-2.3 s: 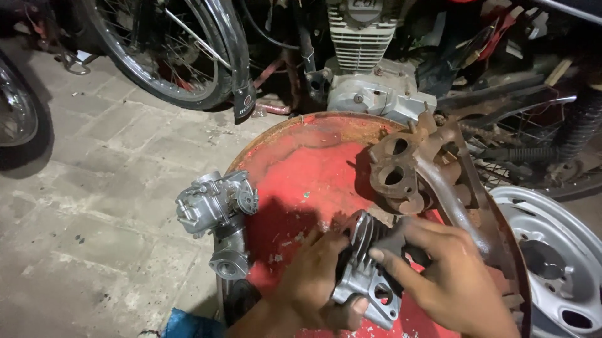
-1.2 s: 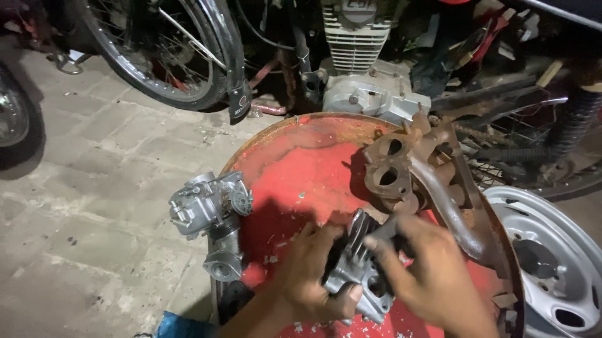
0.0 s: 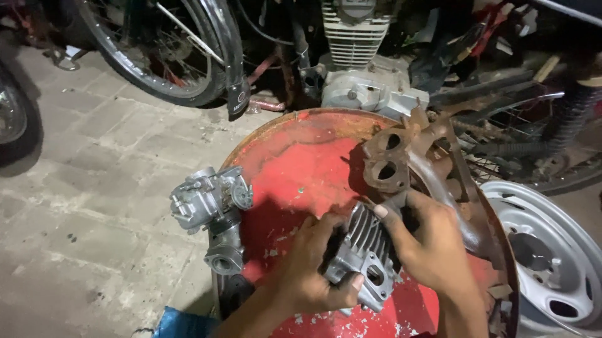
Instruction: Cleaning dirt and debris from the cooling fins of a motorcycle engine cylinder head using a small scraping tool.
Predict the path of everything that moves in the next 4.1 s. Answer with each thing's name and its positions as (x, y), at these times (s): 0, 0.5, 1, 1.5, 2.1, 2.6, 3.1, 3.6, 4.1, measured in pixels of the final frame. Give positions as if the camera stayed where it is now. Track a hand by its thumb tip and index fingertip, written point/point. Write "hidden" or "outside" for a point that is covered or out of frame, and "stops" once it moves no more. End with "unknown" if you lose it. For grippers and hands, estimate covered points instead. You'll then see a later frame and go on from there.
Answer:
small gray abrasive scraper piece: (394, 204) (391, 209) (386, 225) (393, 209) (396, 205) (384, 228) (404, 204) (435, 204) (428, 206)
left hand: (358, 280)/(350, 228) (353, 279)/(348, 228) (356, 281)/(351, 228) (358, 284)/(355, 221) (354, 283)/(350, 224) (360, 278)/(357, 223) (348, 269)/(345, 226) (327, 250)/(340, 226) (321, 247)/(329, 222)
right hand: (377, 208)/(389, 219) (376, 213)/(392, 226) (371, 231)/(389, 245) (378, 216)/(390, 232) (380, 208)/(391, 222) (364, 234)/(374, 247) (389, 206)/(388, 220) (419, 198)/(419, 218) (411, 203)/(408, 214)

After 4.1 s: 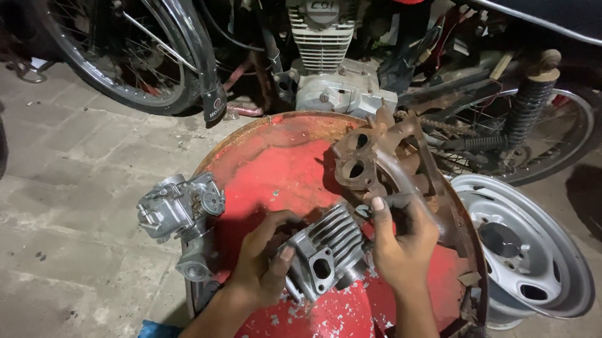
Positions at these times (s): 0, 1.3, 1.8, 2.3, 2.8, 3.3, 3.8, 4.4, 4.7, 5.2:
small gray abrasive scraper piece: (393, 201) (375, 206) (372, 205) (369, 208) (361, 208) (355, 208) stops
left hand: (291, 248)/(301, 223) (297, 255)/(303, 221) (296, 254)/(306, 223) (297, 255)/(306, 224) (300, 254)/(306, 222) (297, 253)/(303, 218) (297, 253)/(305, 223) (303, 260)/(302, 220) (311, 267)/(301, 221) (326, 292)/(319, 230)
right hand: (377, 199)/(375, 210) (358, 206)/(362, 218) (354, 207)/(361, 217) (351, 208)/(355, 217) (344, 208)/(344, 214) (355, 218)/(346, 201) (352, 219)/(349, 214) (362, 217)/(351, 208) (349, 216)/(349, 211) (346, 217)/(343, 207)

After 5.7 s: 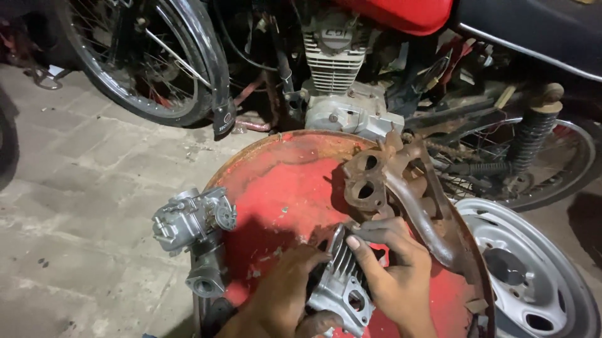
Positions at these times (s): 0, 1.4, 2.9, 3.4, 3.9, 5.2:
silver finned cylinder head: (341, 283) (333, 281) (329, 281) (331, 282) (331, 283) (335, 274)
small gray abrasive scraper piece: (357, 235) (364, 232) (362, 232) (363, 235) (363, 235) (358, 221)
left hand: (335, 316)/(329, 255) (324, 295)/(323, 244) (315, 285)/(321, 247) (315, 285)/(320, 251) (315, 287)/(320, 251) (317, 284)/(326, 243)

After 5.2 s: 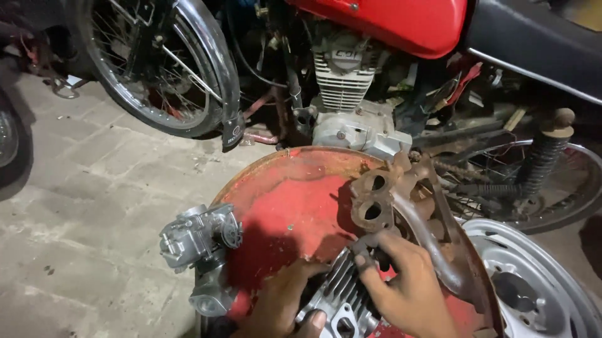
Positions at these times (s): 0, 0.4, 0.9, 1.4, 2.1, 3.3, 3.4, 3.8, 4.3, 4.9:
silver finned cylinder head: (340, 300) (341, 300) (338, 300) (333, 302) (335, 306) (332, 310) (336, 309) (329, 311) (329, 309) (342, 303)
small gray abrasive scraper piece: (365, 244) (368, 247) (364, 259) (351, 275) (355, 267) (344, 282) (359, 263) (342, 282) (344, 274) (381, 243)
left hand: (322, 311)/(332, 266) (322, 310)/(332, 266) (323, 307)/(329, 266) (323, 305)/(332, 271) (325, 307)/(321, 291) (323, 311)/(330, 288) (325, 309)/(336, 275) (322, 314)/(332, 288) (324, 308)/(335, 280) (320, 312)/(331, 273)
right hand: (360, 257)/(360, 256) (365, 256)/(369, 268) (363, 269)/(368, 273) (344, 282)/(347, 285) (346, 280)/(360, 283) (340, 292)/(354, 293) (350, 273)/(359, 278) (333, 287)/(350, 296) (341, 284)/(347, 290) (369, 243)/(372, 259)

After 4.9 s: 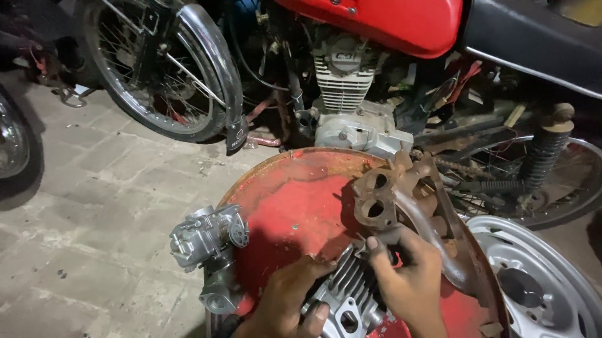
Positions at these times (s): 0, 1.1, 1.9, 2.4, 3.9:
small gray abrasive scraper piece: (384, 238) (368, 247) (367, 241) (354, 253) (351, 256)
left hand: (325, 305)/(335, 268) (319, 297)/(335, 265) stops
right hand: (372, 239)/(375, 255) (355, 248)/(374, 266) (356, 249)/(357, 247) (340, 260)/(343, 259) (340, 263)/(341, 265)

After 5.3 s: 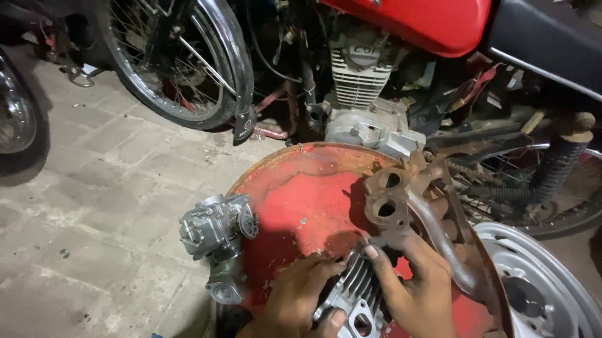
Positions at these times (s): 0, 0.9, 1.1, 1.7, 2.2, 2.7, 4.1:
small gray abrasive scraper piece: (384, 240) (379, 243) (383, 245) (375, 248) (375, 249) (374, 248) (364, 255)
right hand: (374, 249)/(373, 245) (367, 250)/(365, 251) (385, 250)/(372, 246) (373, 258)/(366, 248) (372, 255)/(368, 251) (374, 253)/(371, 253) (358, 268)/(362, 248)

